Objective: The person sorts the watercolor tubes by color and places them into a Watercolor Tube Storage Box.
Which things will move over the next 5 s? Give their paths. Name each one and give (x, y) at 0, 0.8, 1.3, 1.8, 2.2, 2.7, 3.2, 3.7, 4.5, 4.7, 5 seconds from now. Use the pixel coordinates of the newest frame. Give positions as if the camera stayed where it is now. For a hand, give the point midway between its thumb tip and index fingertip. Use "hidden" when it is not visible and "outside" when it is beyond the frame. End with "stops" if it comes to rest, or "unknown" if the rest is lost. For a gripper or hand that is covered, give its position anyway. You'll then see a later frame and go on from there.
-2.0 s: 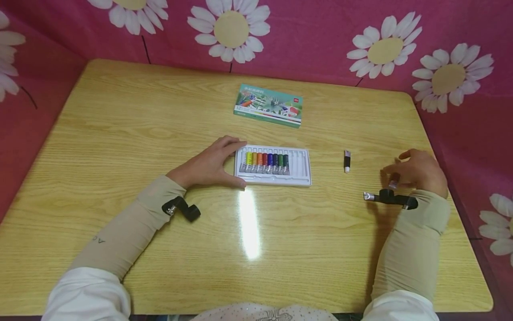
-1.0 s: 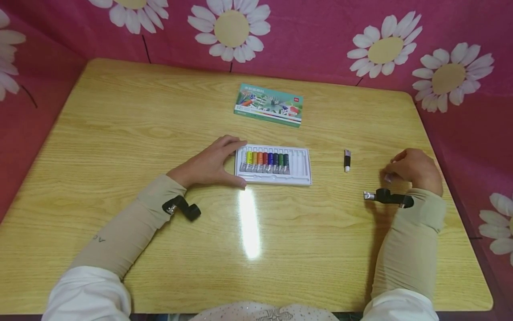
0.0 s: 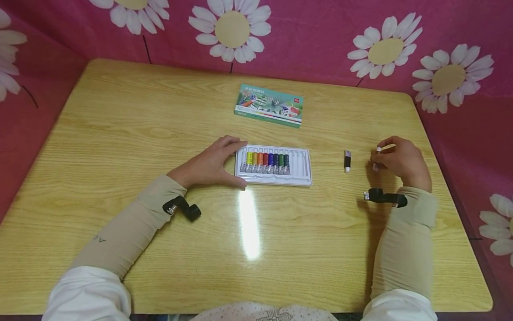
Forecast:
reddish-brown paint tube: (378, 160) (362, 155) (354, 153) (348, 151) (341, 150) (332, 152) (325, 152) (318, 151) (310, 151) (309, 151) (304, 152)
right hand: (372, 153) (358, 149) (349, 146) (344, 145) (338, 146) (329, 146) (322, 147) (315, 146) (308, 145) (307, 146) (303, 147)

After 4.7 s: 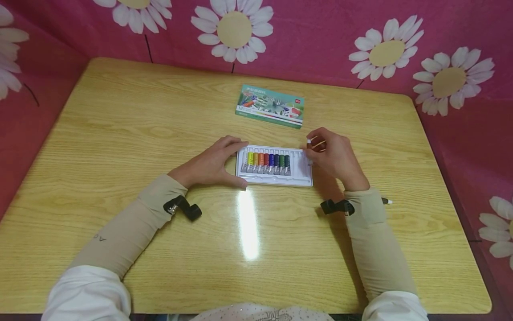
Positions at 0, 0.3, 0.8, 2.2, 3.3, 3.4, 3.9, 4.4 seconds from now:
reddish-brown paint tube: (309, 152) (305, 153) (295, 158) (292, 162) stops
right hand: (308, 146) (304, 148) (296, 154) (292, 159) (292, 160) (292, 160) (292, 160) (299, 157)

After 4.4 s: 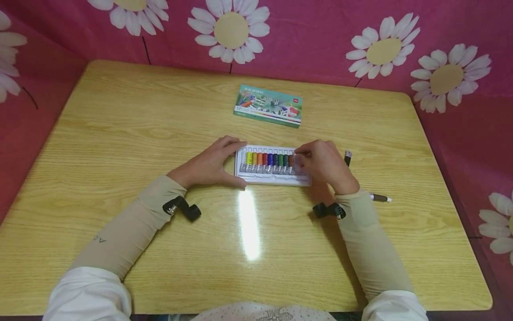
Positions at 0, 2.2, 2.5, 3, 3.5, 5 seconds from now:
dark brown paint tube: (378, 198) (378, 198) (378, 198) (375, 195) (375, 188) (371, 174)

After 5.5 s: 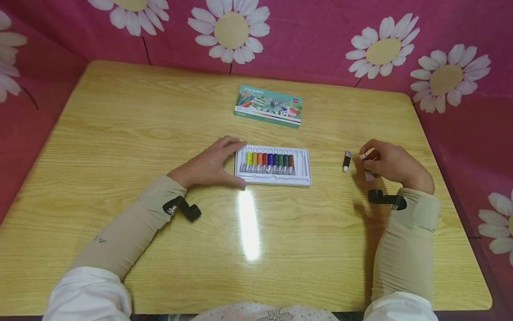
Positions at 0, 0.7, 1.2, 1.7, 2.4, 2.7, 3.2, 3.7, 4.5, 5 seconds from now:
dark brown paint tube: (366, 169) (364, 166) (363, 167) (361, 168) (359, 169) (360, 170) (356, 172) (353, 170) (342, 159) (338, 153)
right hand: (359, 161) (356, 156) (354, 157) (353, 158) (353, 159) (353, 160) (351, 162) (348, 161) (336, 155) (329, 148)

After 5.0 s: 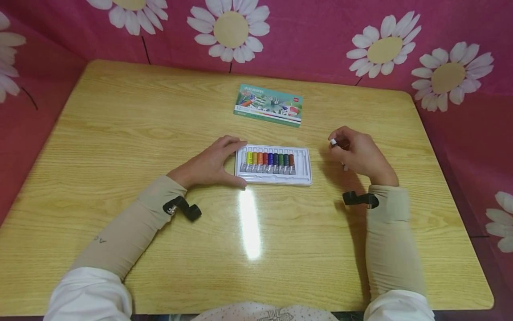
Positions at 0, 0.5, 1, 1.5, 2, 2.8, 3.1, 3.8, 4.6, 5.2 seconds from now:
dark brown paint tube: (339, 152) (329, 155) (326, 155) (316, 154) (308, 153) (299, 157) (297, 160) stops
right hand: (330, 148) (323, 151) (319, 150) (311, 148) (306, 148) (300, 151) (299, 154) stops

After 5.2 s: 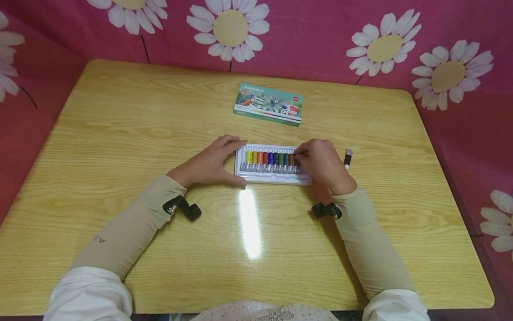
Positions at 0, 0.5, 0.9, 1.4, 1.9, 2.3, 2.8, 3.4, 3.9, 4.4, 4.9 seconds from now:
black paint tube: (348, 160) (348, 160) (348, 160) (348, 160) (348, 160) (350, 160) (347, 160) (346, 160) (345, 162) (341, 161) (337, 158)
right hand: (298, 156) (299, 156) (310, 151) (329, 146) (347, 152) (347, 162) (342, 161) (340, 160) (337, 159) (334, 157) (331, 154)

